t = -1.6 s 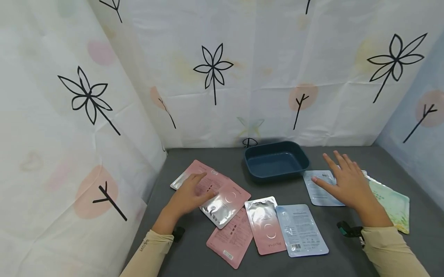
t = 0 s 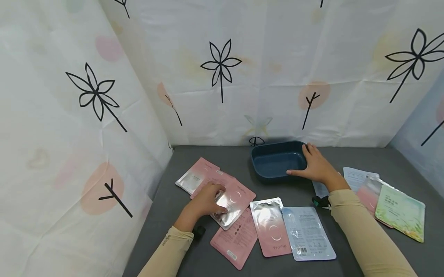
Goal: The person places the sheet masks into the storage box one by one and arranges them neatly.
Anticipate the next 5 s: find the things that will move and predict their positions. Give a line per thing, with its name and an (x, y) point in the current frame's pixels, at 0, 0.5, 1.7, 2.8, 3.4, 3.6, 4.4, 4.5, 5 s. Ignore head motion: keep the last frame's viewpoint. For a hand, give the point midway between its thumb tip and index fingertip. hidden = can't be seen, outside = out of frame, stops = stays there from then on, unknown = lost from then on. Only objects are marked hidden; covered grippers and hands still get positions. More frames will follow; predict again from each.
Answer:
pink and silver sheet mask packet: (232, 204) (232, 206) (227, 183) (244, 177) (252, 172) (254, 170) (256, 162) stops
left hand: (225, 202) (224, 201) (219, 178) (237, 172) (245, 166) (247, 163) (251, 159) (251, 161) (249, 167)

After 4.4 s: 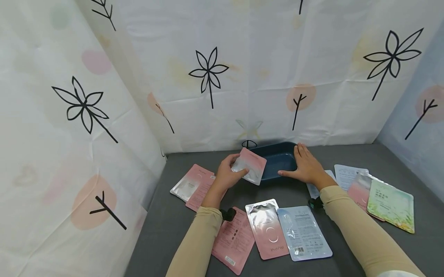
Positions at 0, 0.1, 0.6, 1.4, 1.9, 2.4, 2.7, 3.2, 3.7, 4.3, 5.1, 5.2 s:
pink and silver sheet mask packet: (250, 165) (250, 165) (251, 165) (272, 168) stops
left hand: (244, 162) (244, 164) (242, 170) (239, 160) (232, 165) (208, 174) (201, 181) (198, 192) (200, 197) (200, 199) (202, 191) (202, 189)

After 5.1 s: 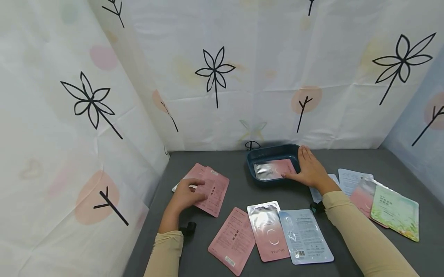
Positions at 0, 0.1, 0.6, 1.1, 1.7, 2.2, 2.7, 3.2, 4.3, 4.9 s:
pink sheet mask packet with printed text: (211, 192) (211, 191) (213, 182) (226, 177) (243, 176) (241, 170) (240, 166) (243, 171) (253, 166) (258, 167)
left hand: (204, 190) (205, 188) (208, 180) (221, 175) (237, 173) (235, 167) (236, 167) (237, 170) (247, 167) (245, 169)

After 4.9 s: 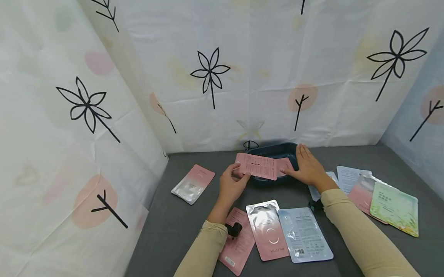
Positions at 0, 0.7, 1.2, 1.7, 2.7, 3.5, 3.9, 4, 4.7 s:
pink sheet mask packet with printed text: (256, 166) (262, 166) (270, 168) stops
pink and silver sheet mask packet: (193, 185) (193, 185) (193, 185) (193, 185) (193, 185) (195, 185) (195, 185) (196, 185) (205, 184)
left hand: (243, 169) (240, 168) (251, 172) (241, 172) (203, 173) (186, 185) (188, 186) (188, 186) (195, 183)

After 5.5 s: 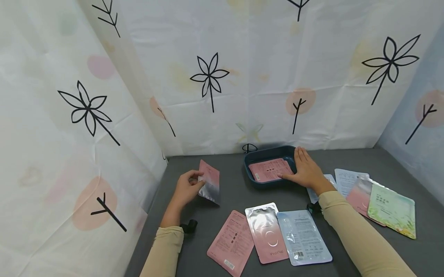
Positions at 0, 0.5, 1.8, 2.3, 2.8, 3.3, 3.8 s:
pink and silver sheet mask packet: (209, 182) (215, 177) (237, 178) (244, 181) stops
left hand: (203, 179) (209, 174) (229, 176) (234, 180) stops

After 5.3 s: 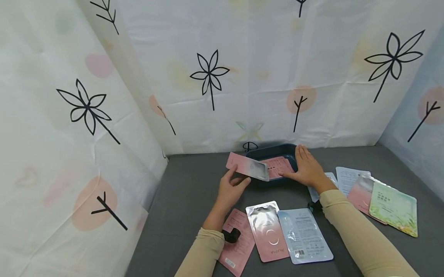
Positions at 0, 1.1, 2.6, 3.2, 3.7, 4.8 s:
pink and silver sheet mask packet: (248, 167) (268, 168) stops
pink sheet mask packet with printed text: (236, 245) (236, 245) (236, 245) (236, 245) (233, 242) (232, 224)
left hand: (242, 172) (247, 182) (234, 221) (235, 225) (233, 229) (228, 214)

